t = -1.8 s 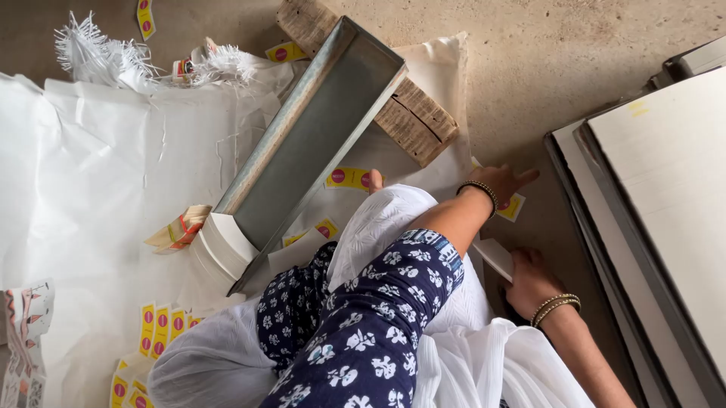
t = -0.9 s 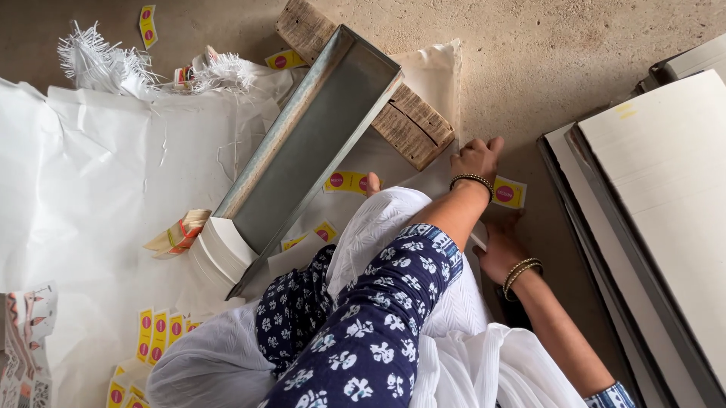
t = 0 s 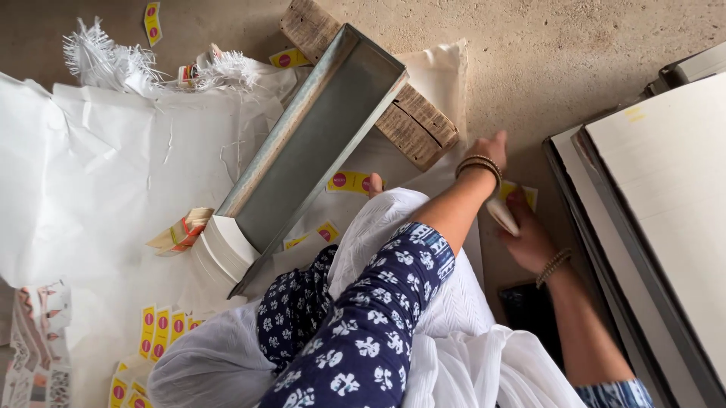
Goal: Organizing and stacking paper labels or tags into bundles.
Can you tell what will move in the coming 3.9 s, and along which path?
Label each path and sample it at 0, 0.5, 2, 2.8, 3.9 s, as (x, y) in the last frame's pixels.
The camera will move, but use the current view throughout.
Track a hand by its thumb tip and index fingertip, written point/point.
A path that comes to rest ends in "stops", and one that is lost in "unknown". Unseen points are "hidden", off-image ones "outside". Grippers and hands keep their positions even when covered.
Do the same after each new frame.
stack of yellow and pink labels: (503, 216) (487, 240) (490, 245) (480, 252) (481, 253)
left hand: (507, 140)/(502, 150) (486, 166)/(482, 162) (515, 191)/(521, 171) (525, 199)/(515, 165) (498, 176)/(498, 177)
right hand: (496, 232)/(505, 200) (508, 268)/(506, 239) (504, 256)/(514, 201) (486, 265)/(484, 228) (509, 273)/(504, 247)

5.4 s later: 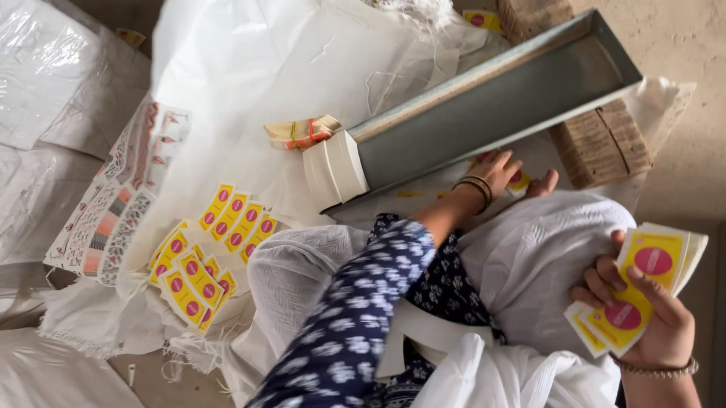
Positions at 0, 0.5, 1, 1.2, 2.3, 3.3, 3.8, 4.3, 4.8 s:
stack of yellow and pink labels: (639, 289) (629, 289) (595, 301) (454, 263) (466, 289) (497, 204) (382, 259) (384, 280) (402, 277)
yellow label with pink circles: (508, 175) (500, 176) (412, 186) hidden hidden hidden hidden hidden hidden
yellow label with pink circles: (425, 194) (425, 194) (425, 194) (425, 194) (425, 194) (393, 139) (306, 282) (274, 330) (365, 272)
left hand: (505, 178)/(518, 164) (506, 176)/(509, 157) (408, 171)/(430, 177) (428, 293)/(420, 280) (363, 218)/(371, 202) (369, 160)/(369, 148) (297, 300)/(300, 285) (273, 315)/(276, 304) (372, 319)/(366, 290)
right hand: (632, 271)/(615, 247) (633, 265)/(619, 250) (633, 235)/(601, 231) (464, 226)/(441, 232) (454, 303)/(448, 282) (481, 196)/(484, 151) (368, 240)/(361, 245) (372, 274)/(361, 265) (402, 243)/(375, 248)

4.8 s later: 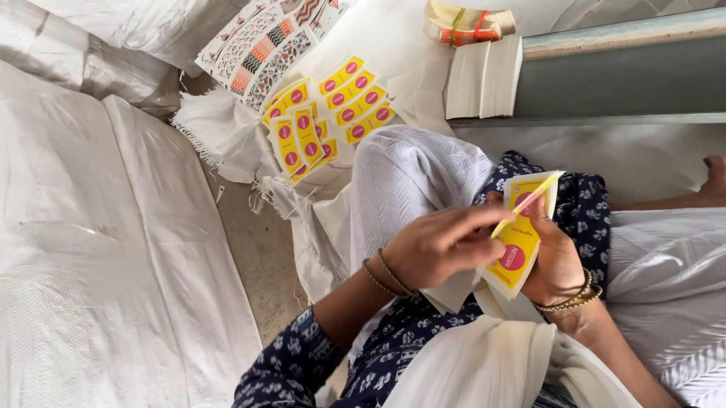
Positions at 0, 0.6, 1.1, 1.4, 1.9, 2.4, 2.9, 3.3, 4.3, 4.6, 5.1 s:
stack of yellow and pink labels: (521, 235) (553, 225) (497, 254) (519, 230) (577, 228) (572, 262) (567, 217) (569, 202) (501, 220) (486, 207) (488, 202)
small bunch of white-backed yellow labels: (471, 297) (471, 297) (471, 297) (471, 297) (471, 297) (517, 278) (510, 302) stops
left hand: (495, 256)/(506, 225) (498, 233)/(524, 228) (474, 218)/(489, 178) (458, 200)/(466, 149) (472, 216)/(467, 199) (494, 286)/(479, 272) (464, 212)/(462, 191) (542, 242)/(553, 193) (406, 234)/(406, 191) (418, 244)/(398, 198) (409, 243)/(393, 199)
right hand: (543, 200)/(502, 194) (549, 207)/(525, 179) (476, 261)/(471, 255) (499, 221)/(492, 205) (546, 223)/(544, 190) (543, 266)/(537, 244) (577, 193)/(547, 180) (578, 197)/(533, 175) (478, 202)/(473, 199) (463, 194)/(462, 195) (462, 190)/(461, 184)

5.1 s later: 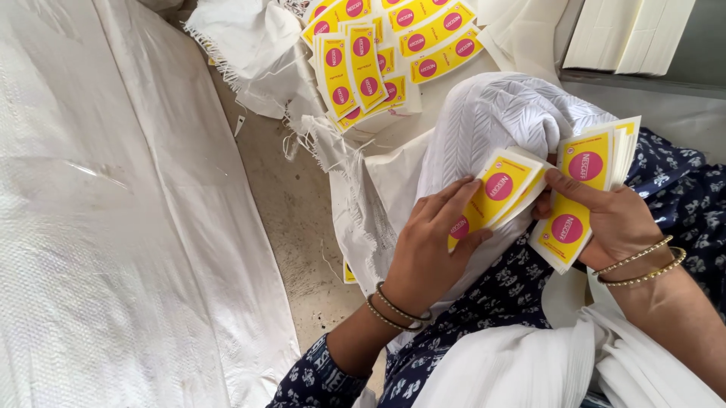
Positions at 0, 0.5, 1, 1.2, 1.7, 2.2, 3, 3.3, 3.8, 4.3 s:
stack of yellow and pink labels: (583, 193) (584, 189) (586, 187) (586, 187) (640, 168) outside (704, 254) (716, 259) outside outside
small bunch of white-backed yellow labels: (561, 297) (561, 297) (561, 297) (561, 297) (561, 297) (593, 290) hidden hidden (582, 276) (598, 274)
left hand: (487, 235)/(477, 180) (500, 236)/(490, 180) (466, 197)/(471, 173) (446, 180)/(446, 163) (607, 219)/(608, 174) (618, 266)/(657, 268) (722, 298)/(719, 296) (713, 301)/outside (574, 255)/(601, 256) (570, 252)/(594, 247)
right hand: (552, 173)/(547, 164) (553, 174)/(544, 156) (553, 175)/(546, 156) (565, 165)/(548, 159) (640, 152)/(567, 151) outside outside/(676, 205) outside/(704, 214) outside (725, 265)/(700, 247)

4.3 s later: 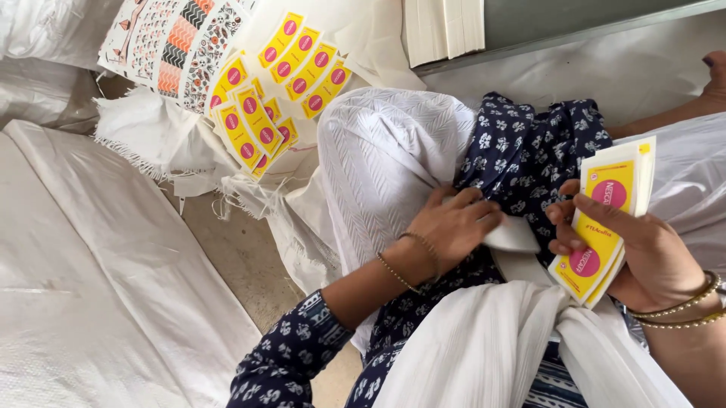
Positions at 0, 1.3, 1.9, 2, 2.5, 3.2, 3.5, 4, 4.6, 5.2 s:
stack of yellow and pink labels: (604, 223) (583, 368) (678, 238) (675, 213) (584, 235) (675, 245) (663, 240) (554, 239) (646, 233) (598, 231)
small bunch of white-backed yellow labels: (513, 240) (535, 286) (525, 223) (525, 223) (532, 225) (541, 227) (518, 183) hidden hidden hidden
yellow label with pink circles: hidden hidden (520, 177) (520, 177) (520, 177) (520, 177) (520, 177) (520, 177) (508, 192) (592, 202)
left hand: (479, 230)/(496, 219) (502, 265)/(531, 257) (483, 176)/(484, 163) (445, 147)/(454, 126) (540, 178)/(552, 153) (512, 229)/(515, 213) (502, 196)/(532, 168) (555, 255)/(592, 262) (492, 180)/(489, 149) (588, 250)/(607, 251)
right hand: (584, 204)/(568, 193) (574, 388)/(537, 330) (722, 219)/(683, 203) (698, 194)/(665, 180) (627, 213)/(571, 183) (651, 233)/(640, 204) (661, 213)/(617, 193) (596, 192)/(549, 187) (651, 210)/(588, 189) (614, 204)/(570, 197)

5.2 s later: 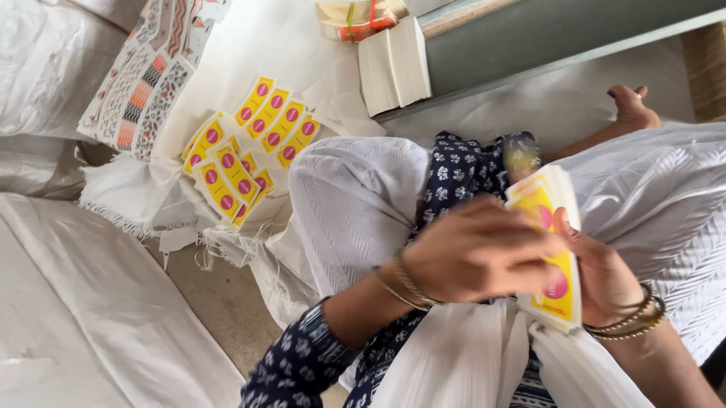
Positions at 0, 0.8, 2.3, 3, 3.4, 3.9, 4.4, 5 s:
stack of yellow and pink labels: (548, 247) (316, 258) (310, 223) (305, 215) (319, 211) (313, 190) (300, 213) (297, 210)
left hand: (533, 266)/(549, 266) (312, 270)/(306, 252) (295, 243)/(283, 215) (227, 271)/(242, 223) (264, 201)/(225, 167) (293, 173)/(292, 158) (294, 227)/(286, 198) (288, 253)/(207, 230)
right hand: (563, 220)/(529, 216) (354, 263)/(324, 241) (328, 227)/(307, 206) (322, 216)/(314, 197) (319, 225)/(307, 198) (313, 196)/(301, 175) (311, 229)/(288, 197) (310, 226)/(303, 198)

